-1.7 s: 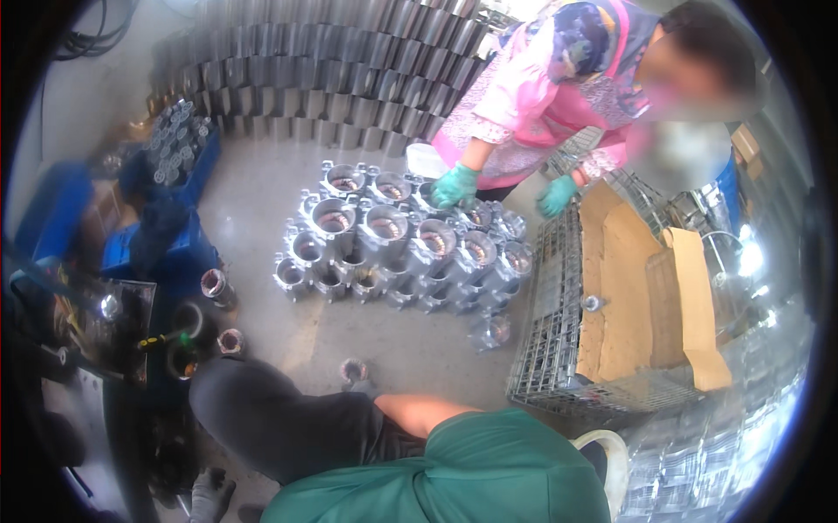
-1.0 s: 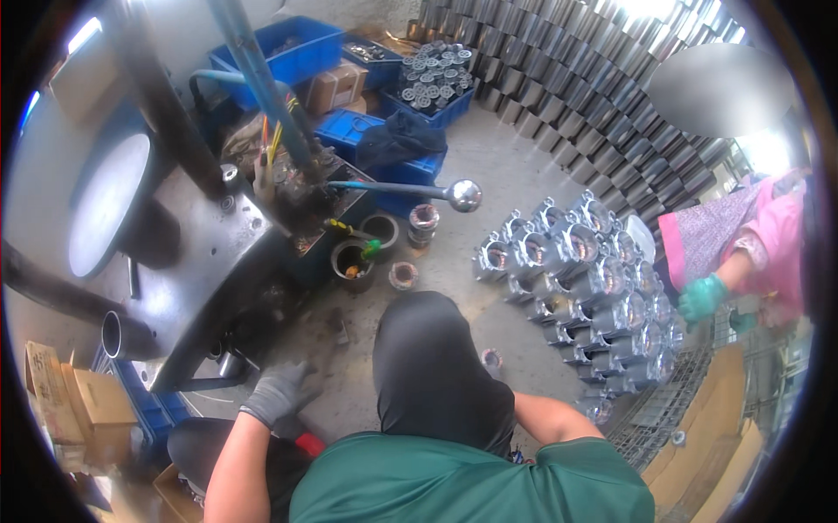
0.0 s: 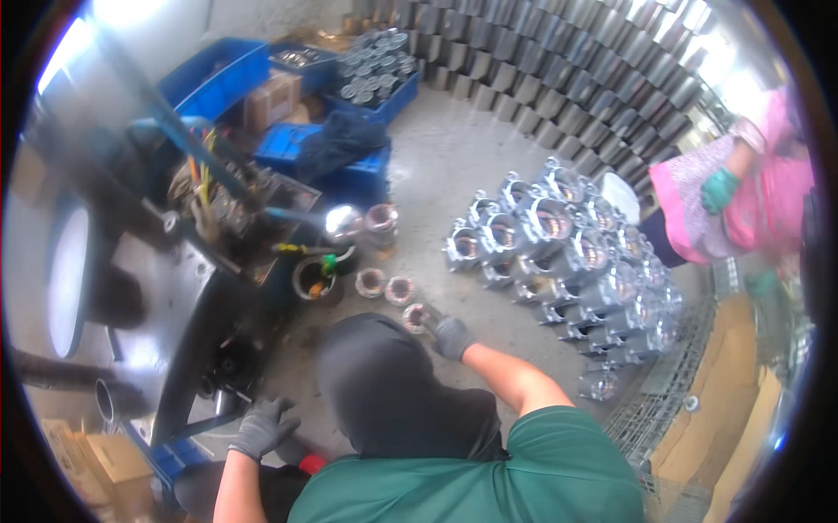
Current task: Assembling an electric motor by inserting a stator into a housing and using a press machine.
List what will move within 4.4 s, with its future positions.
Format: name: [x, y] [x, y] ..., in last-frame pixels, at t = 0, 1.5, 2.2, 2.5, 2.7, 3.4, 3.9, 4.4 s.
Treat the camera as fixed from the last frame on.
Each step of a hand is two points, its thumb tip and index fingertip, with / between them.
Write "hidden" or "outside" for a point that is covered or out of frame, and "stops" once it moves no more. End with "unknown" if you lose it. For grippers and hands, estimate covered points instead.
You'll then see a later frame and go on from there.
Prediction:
stator with copper windings: [418, 318] [423, 316] [450, 290] [386, 243] [282, 305] [184, 331] [204, 324] [190, 345]
left hand: [302, 422]/[292, 403] [303, 421]/[293, 403] [322, 405]/[312, 377] [298, 368]/[292, 331] [243, 327]/[249, 300] [188, 341]/[180, 317] [193, 344]/[216, 313] [169, 345]/[190, 316]
right hand: [435, 342]/[423, 317] [421, 317]/[437, 315] [441, 286]/[449, 290] [384, 241]/[389, 242] [278, 302]/[288, 301] [175, 323]/[174, 315] [185, 330]/[180, 315] [210, 371]/[164, 309]

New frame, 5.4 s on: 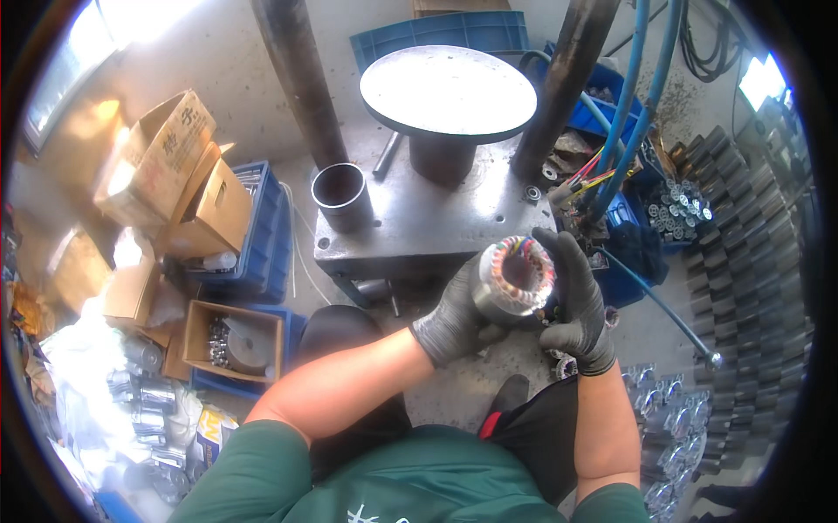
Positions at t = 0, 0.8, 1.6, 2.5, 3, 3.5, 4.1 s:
stator with copper windings: [513, 277] [524, 284] [562, 210] hidden hidden hidden [534, 217]
aluminium motor housing: hidden hidden hidden [251, 489] [257, 480] [265, 484] [215, 343]
left hand: [504, 261]/[524, 266] [499, 250]/[527, 252] [356, 299]/[343, 255] outside/[393, 522] [246, 474]/[235, 475] [265, 483]/[247, 483] [171, 362]/[193, 325]
right hand: [541, 354]/[557, 230] [546, 318]/[562, 234] [559, 202]/[559, 185] [519, 194]/[513, 189] [580, 172]/[566, 177] [484, 211]/[481, 191] [534, 212]/[543, 169]

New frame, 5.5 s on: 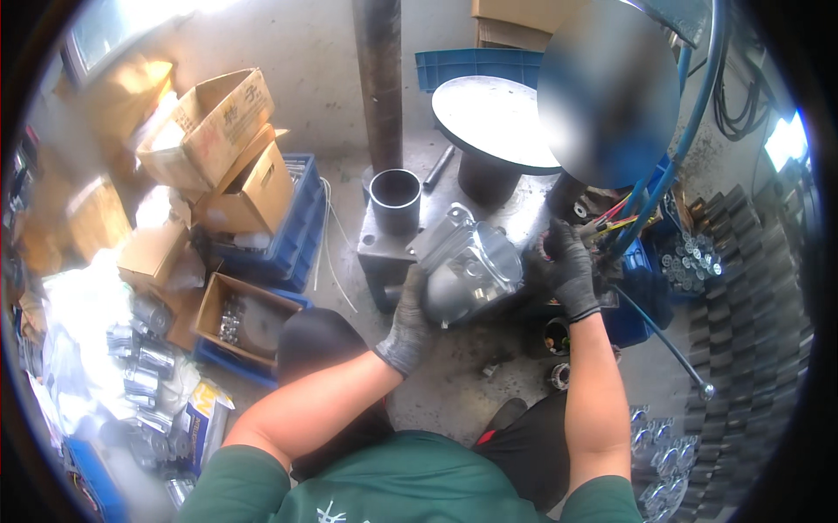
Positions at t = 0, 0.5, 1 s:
stator with copper windings: [546, 254] [555, 260] [552, 271]
aluminium motor housing: [469, 268] [470, 267] [491, 279]
left hand: [412, 263]/[449, 255] [417, 258]/[456, 256] [453, 268]/[479, 264]
right hand: [523, 255]/[546, 224] [559, 253]/[581, 223] [543, 269]/[566, 237]

